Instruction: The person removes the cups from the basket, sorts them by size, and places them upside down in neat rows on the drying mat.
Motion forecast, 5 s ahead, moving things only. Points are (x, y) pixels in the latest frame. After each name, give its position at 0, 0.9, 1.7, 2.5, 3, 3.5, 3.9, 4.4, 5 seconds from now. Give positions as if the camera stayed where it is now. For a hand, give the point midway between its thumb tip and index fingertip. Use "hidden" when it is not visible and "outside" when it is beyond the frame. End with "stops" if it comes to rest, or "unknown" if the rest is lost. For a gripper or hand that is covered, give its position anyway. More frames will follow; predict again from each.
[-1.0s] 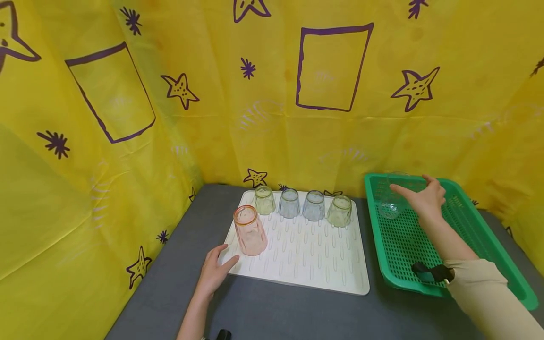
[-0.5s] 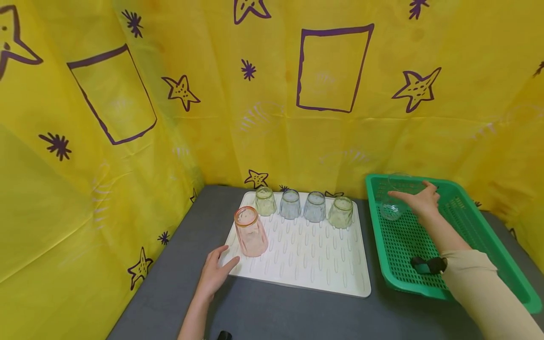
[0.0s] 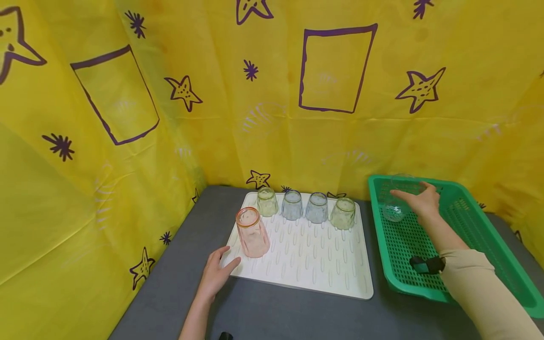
tall clear glass: (399, 198) (405, 196) (398, 202) (357, 223) (339, 234) (320, 252) (313, 259) (310, 261) (305, 252)
left hand: (230, 256) (230, 256) (231, 256) (238, 250) (267, 253) (291, 256) (303, 261) (306, 263) (299, 256)
right hand: (411, 186) (418, 181) (412, 184) (363, 208) (342, 222) (322, 239) (312, 250) (309, 252) (312, 261)

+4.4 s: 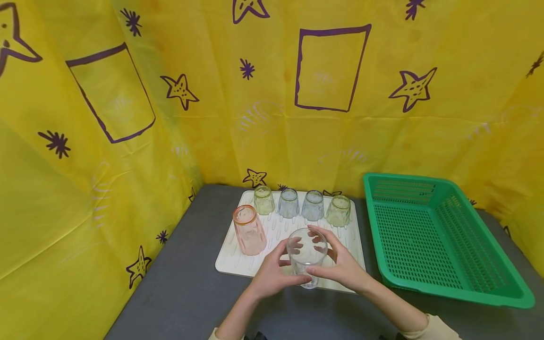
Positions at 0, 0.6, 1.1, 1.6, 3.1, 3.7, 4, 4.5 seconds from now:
tall clear glass: (307, 257) (302, 248) (305, 249) (309, 259) (307, 250) (313, 239) (301, 237) (295, 237)
left hand: (303, 260) (295, 252) (297, 251) (291, 252) (277, 246) (220, 236) (220, 241) (224, 246)
right hand: (306, 248) (308, 257) (309, 257) (312, 264) (319, 247) (308, 232) (299, 228) (290, 226)

